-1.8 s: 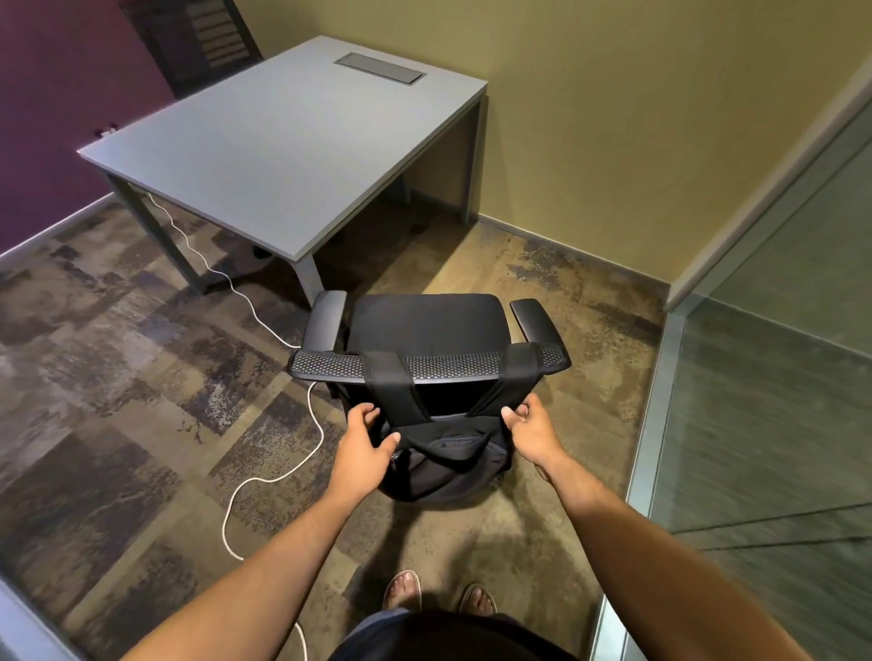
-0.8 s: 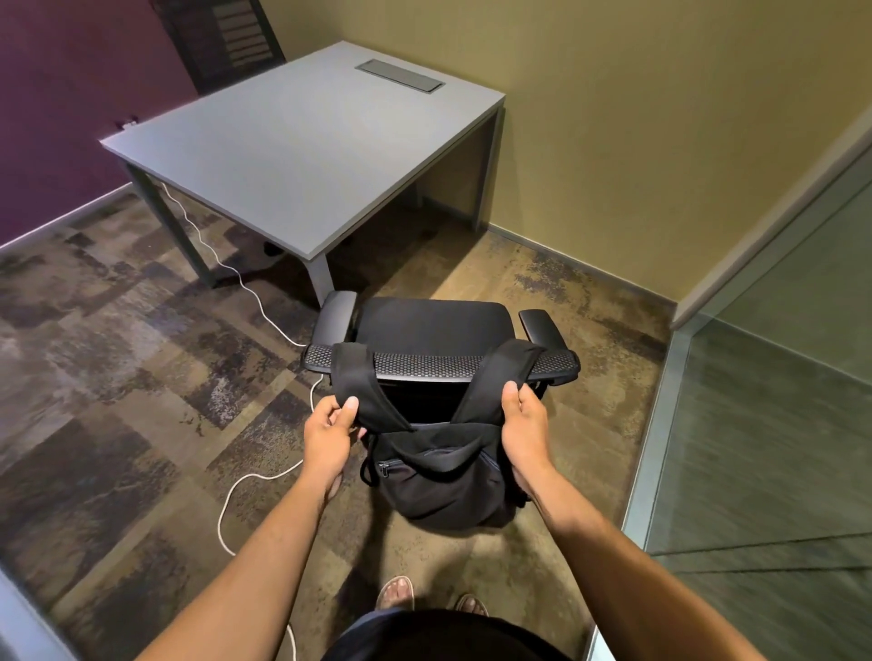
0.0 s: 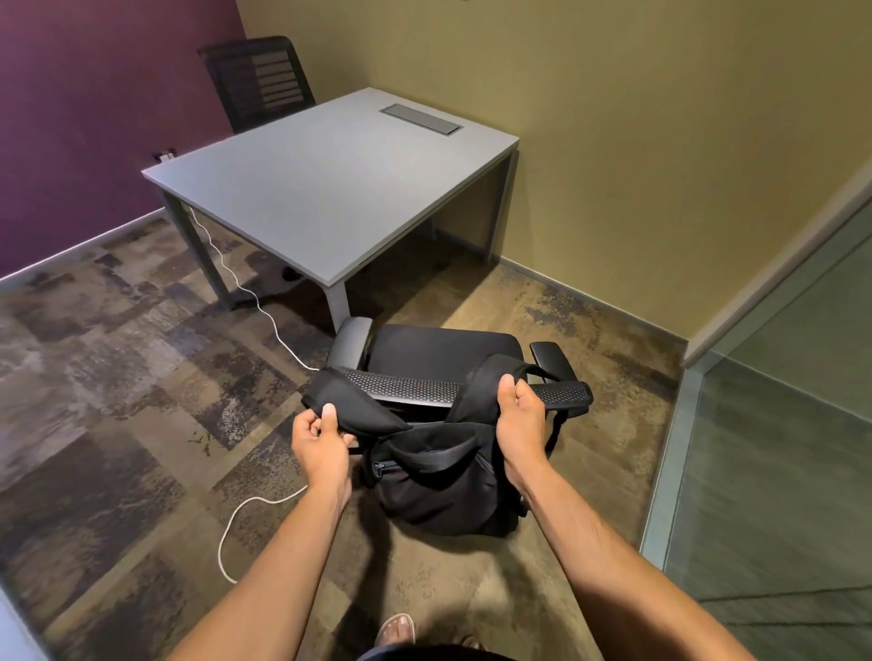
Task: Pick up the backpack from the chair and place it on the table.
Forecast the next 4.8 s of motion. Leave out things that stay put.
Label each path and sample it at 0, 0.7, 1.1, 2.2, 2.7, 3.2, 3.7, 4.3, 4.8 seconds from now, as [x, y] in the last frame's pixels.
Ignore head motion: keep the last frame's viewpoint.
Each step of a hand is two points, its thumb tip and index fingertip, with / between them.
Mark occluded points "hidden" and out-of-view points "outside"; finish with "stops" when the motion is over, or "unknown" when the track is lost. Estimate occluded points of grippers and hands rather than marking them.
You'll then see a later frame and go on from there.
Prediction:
black backpack: [439, 474] [460, 499] [475, 500] [632, 550] [720, 556] [783, 486] [788, 361] [764, 272] [695, 207]
left hand: [326, 408]/[326, 412] [376, 460]/[378, 452] [422, 486]/[411, 448] [591, 474]/[584, 490] [697, 462]/[680, 475] [731, 385]/[753, 399] [755, 283]/[760, 290] [719, 220]/[723, 224] [654, 178]/[654, 182]
right hand: [507, 376]/[507, 408] [519, 389]/[525, 418] [548, 388]/[543, 428] [811, 489]/[790, 493] [820, 554]/[831, 530] outside outside [833, 235]/[829, 237] [734, 176]/[733, 175]

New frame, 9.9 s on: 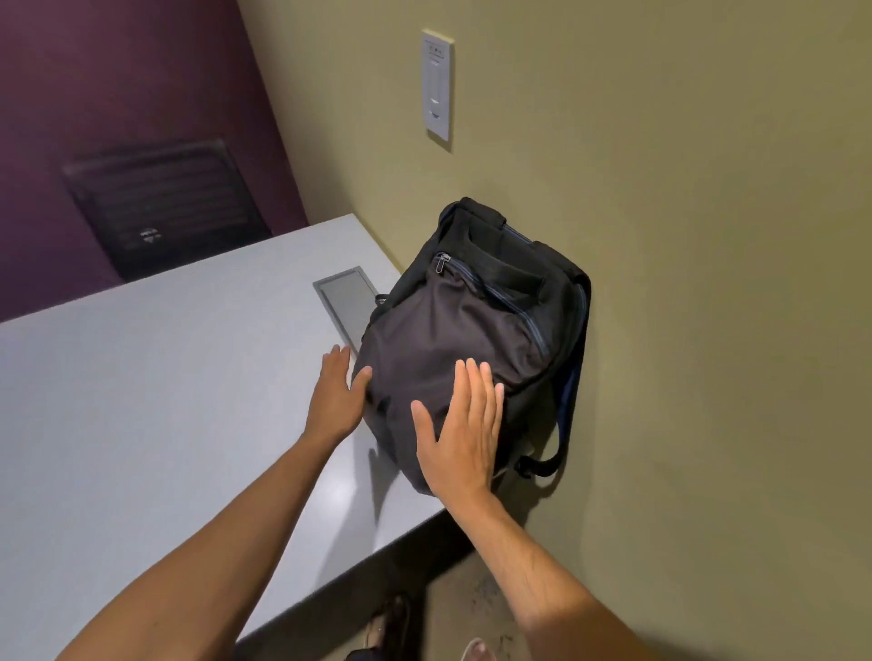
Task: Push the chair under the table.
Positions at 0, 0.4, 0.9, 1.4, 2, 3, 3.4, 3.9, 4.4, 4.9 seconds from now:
left hand: [366, 365]/[349, 345] [265, 451]/[231, 435] [54, 597]/[2, 597] outside outside unknown
right hand: [418, 402]/[462, 363] [327, 427]/[350, 383] [118, 524]/[148, 465] outside outside unknown

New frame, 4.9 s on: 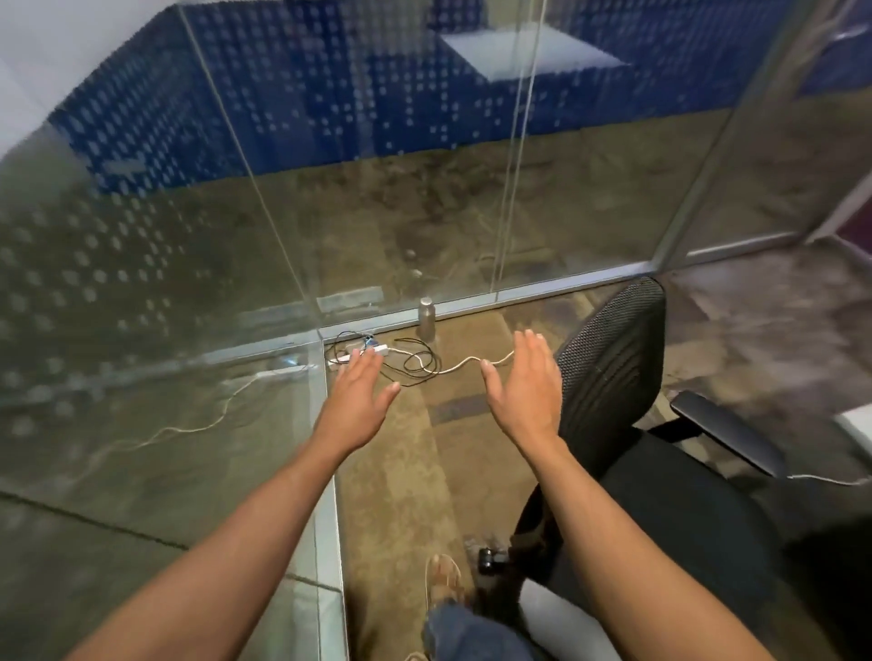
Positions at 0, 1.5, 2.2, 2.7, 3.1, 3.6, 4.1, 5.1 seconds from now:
black mesh-back office chair: [647, 470] [647, 470] [647, 470] [647, 470] [618, 490] [636, 512] [634, 513] [628, 566]
left hand: [397, 380]/[378, 346] [616, 298]/[645, 284] [643, 320]/[681, 329] [626, 311]/[656, 334] [640, 319]/[640, 336] [649, 342]/[643, 345] [639, 348]/[636, 351] [649, 391]/[637, 386]
right hand: [488, 361]/[521, 335] [641, 345]/[696, 384] [637, 373]/[671, 434] [593, 353]/[591, 406] [599, 378]/[572, 397] [613, 416]/[586, 432] [607, 406]/[573, 425] [592, 474]/[563, 477]

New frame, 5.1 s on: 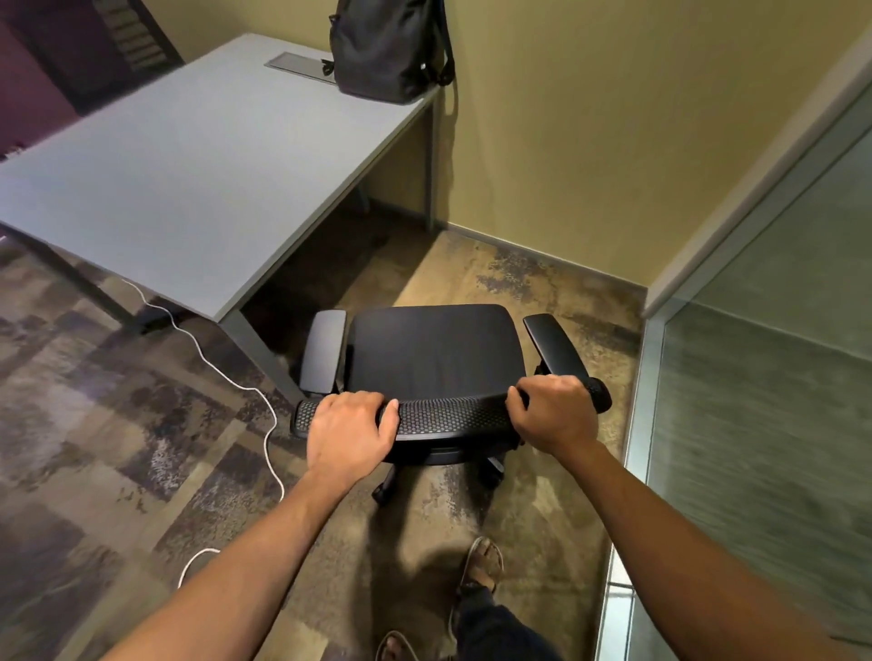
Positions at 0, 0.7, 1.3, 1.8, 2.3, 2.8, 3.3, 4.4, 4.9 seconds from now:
black mesh-back office chair: [439, 388] [467, 354] [471, 305] [463, 256] [457, 222] [466, 192] [467, 169] [451, 126] [442, 119]
left hand: [392, 402]/[377, 423] [458, 354]/[446, 374] [459, 289]/[451, 313] [455, 233]/[449, 256] [454, 194]/[452, 212] [469, 167]/[474, 179] [478, 141]/[485, 153] [446, 111]/[453, 119] [429, 106]/[436, 116]
right hand: [516, 388]/[533, 409] [568, 324]/[577, 337] [553, 261]/[568, 272] [533, 202]/[545, 212] [519, 163]/[529, 172] [513, 131]/[518, 139] [504, 106]/[512, 110] [467, 77]/[476, 84] [453, 74]/[460, 84]

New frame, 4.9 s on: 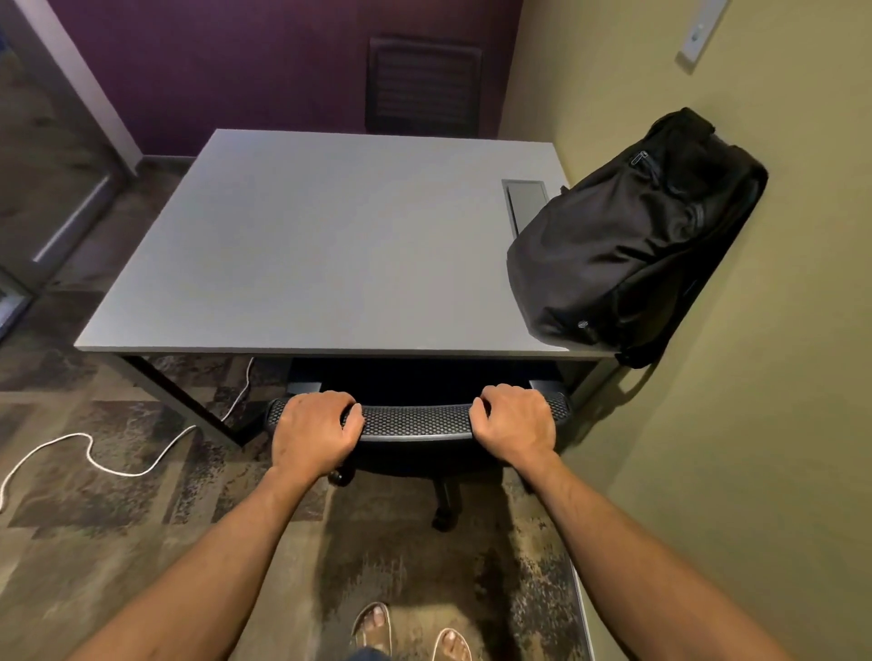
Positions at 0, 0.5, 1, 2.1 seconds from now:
black mesh-back office chair: [416, 423] [412, 389] [409, 374] [413, 388]
left hand: [356, 405]/[346, 426] [359, 369]/[345, 390] [358, 346]/[350, 365] [379, 350]/[358, 314]
right hand: [475, 397]/[490, 415] [472, 367]/[485, 386] [469, 348]/[481, 367] [460, 345]/[484, 315]

